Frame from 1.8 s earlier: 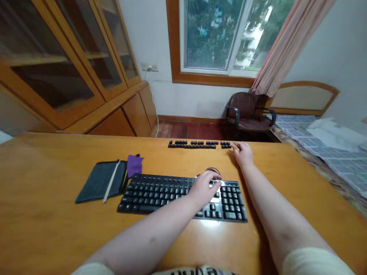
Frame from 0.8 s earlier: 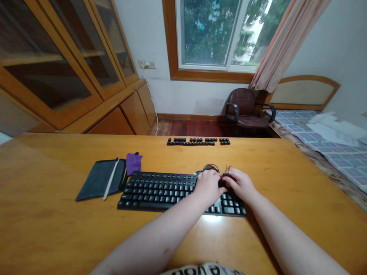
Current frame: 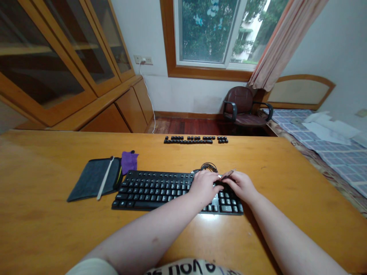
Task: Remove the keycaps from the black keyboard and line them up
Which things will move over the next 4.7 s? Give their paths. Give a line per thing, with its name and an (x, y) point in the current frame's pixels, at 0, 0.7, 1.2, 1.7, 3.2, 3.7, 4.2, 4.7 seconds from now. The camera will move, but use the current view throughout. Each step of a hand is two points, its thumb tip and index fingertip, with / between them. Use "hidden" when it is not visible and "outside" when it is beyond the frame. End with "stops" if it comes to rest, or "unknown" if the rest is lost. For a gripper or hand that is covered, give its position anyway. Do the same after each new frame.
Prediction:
metal keycap puller: (227, 176) (238, 168) (239, 174) (240, 172) (239, 173) (234, 178) (237, 142) (236, 142)
black keycap: hidden (220, 177) (220, 177) (221, 178) (220, 175) (223, 173) (233, 143) (233, 141)
left hand: (223, 189)/(224, 180) (224, 184)/(223, 176) (222, 181)/(223, 173) (221, 182)/(224, 176) (218, 174)/(219, 170) (222, 179)/(220, 173) (219, 177)/(221, 175) (220, 179)/(222, 177)
right hand: (224, 180)/(221, 182) (230, 173)/(228, 175) (230, 176)/(225, 176) (232, 175)/(227, 177) (232, 177)/(227, 175) (226, 177)/(223, 171) (234, 144)/(235, 143) (234, 142)/(235, 140)

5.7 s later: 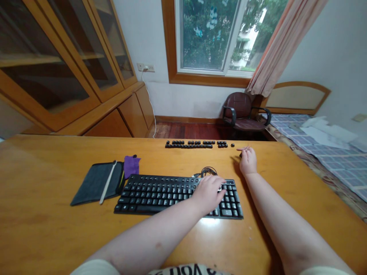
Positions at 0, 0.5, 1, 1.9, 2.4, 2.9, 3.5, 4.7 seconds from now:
metal keycap puller: (242, 151) (240, 171) (233, 174) (228, 181) (230, 180) (244, 176) (242, 176) (237, 182)
black keycap: hidden hidden hidden hidden hidden (226, 184) (223, 183) (220, 179)
left hand: (225, 192)/(227, 183) (225, 195)/(225, 182) (225, 194)/(225, 184) (223, 191)/(226, 185) (225, 192)/(227, 185) (227, 192)/(225, 180) (224, 187)/(226, 181) (224, 184)/(217, 177)
right hand: (245, 150)/(238, 150) (233, 173)/(231, 176) (227, 177)/(227, 181) (223, 186)/(223, 188) (226, 180)/(228, 185) (233, 176)/(234, 180) (230, 176)/(231, 182) (231, 180)/(224, 176)

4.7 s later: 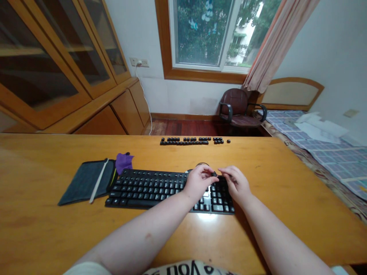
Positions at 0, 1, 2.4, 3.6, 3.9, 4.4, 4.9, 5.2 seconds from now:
metal keycap puller: (231, 177) (234, 176) (236, 141) (235, 142) stops
black keycap: (214, 174) (223, 169) (231, 140) stops
left hand: (218, 179)/(212, 172) (220, 182)/(215, 174) (217, 180)/(219, 180) stops
right hand: (225, 176)/(218, 171) (227, 173)/(225, 167) (232, 143)/(233, 141) (232, 142)/(232, 140) (232, 143)/(232, 140) (230, 142)/(229, 139) stops

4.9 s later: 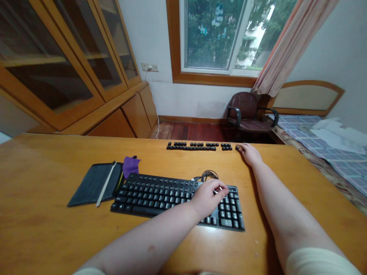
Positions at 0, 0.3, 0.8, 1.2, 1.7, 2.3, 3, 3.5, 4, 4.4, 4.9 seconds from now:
metal keycap puller: (243, 150) (242, 150) (245, 149) (246, 150) (261, 164) (238, 182) (241, 185) (242, 187) (260, 182) (251, 188) (249, 187)
black keycap: hidden hidden hidden hidden hidden hidden hidden hidden (237, 188) (229, 191) (228, 193)
left hand: (227, 191)/(228, 192) (227, 191)/(228, 192) (227, 191)/(229, 192) (227, 191)/(228, 192) (232, 202)/(233, 196) (238, 219)/(239, 203) (237, 219)/(239, 201) (237, 219)/(238, 203) (235, 214)/(237, 199) (230, 200)/(230, 187) (231, 199)/(233, 190)
right hand: (238, 148)/(236, 145) (238, 148)/(237, 147) (243, 148)/(240, 145) (243, 150)/(242, 146) (259, 161)/(251, 164) (233, 183)/(232, 187) (233, 187)/(233, 192) (234, 187)/(235, 194) (251, 181)/(247, 187) (244, 189)/(240, 190) (240, 186)/(237, 192)

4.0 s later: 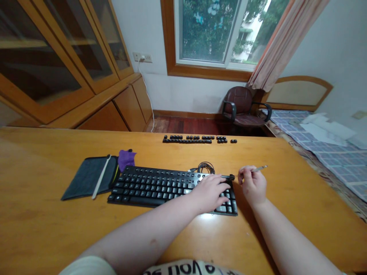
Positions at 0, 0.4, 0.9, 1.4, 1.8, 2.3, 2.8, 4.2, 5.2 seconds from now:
metal keycap puller: (252, 171) (244, 176) (242, 175) (241, 175) (247, 180) (245, 179) (246, 179) (244, 158) (242, 142)
black keycap: (232, 177) (225, 179) (224, 182) (225, 183) (222, 181) (222, 180) (228, 180) (239, 157) (238, 142)
left hand: (229, 201)/(231, 188) (225, 189)/(225, 177) (225, 187)/(227, 179) (225, 187)/(230, 180) (224, 186)/(227, 181) (222, 183)/(227, 179) (225, 184)/(228, 178) (221, 173)/(219, 169) (222, 174)/(221, 171)
right hand: (245, 170)/(241, 176) (238, 177)/(234, 179) (234, 175)/(231, 181) (232, 175)/(230, 184) (237, 181)/(232, 183) (234, 181)/(229, 182) (239, 179)/(231, 181) (241, 157)/(240, 156) (240, 142)/(240, 141)

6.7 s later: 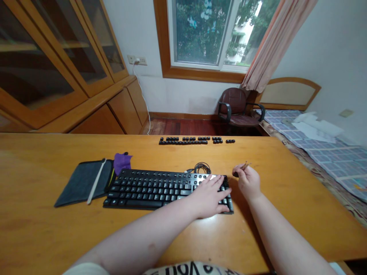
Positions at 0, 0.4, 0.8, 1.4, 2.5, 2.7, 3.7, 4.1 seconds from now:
metal keycap puller: (241, 169) (235, 170) (232, 175) (237, 181) (250, 176) (251, 175) (239, 180) (238, 178)
black keycap: hidden hidden hidden hidden (231, 181) (231, 180) (220, 185) (222, 187)
left hand: (230, 212)/(234, 191) (230, 211)/(231, 190) (229, 211)/(231, 190) (229, 210)/(234, 190) (230, 210)/(232, 191) (228, 205)/(229, 191) (223, 189)/(225, 183) (222, 190)/(226, 188)
right hand: (237, 168)/(234, 174) (230, 171)/(229, 176) (227, 178)/(228, 183) (228, 179)/(233, 187) (245, 170)/(241, 179) (245, 169)/(242, 178) (230, 174)/(228, 184) (228, 173)/(227, 183)

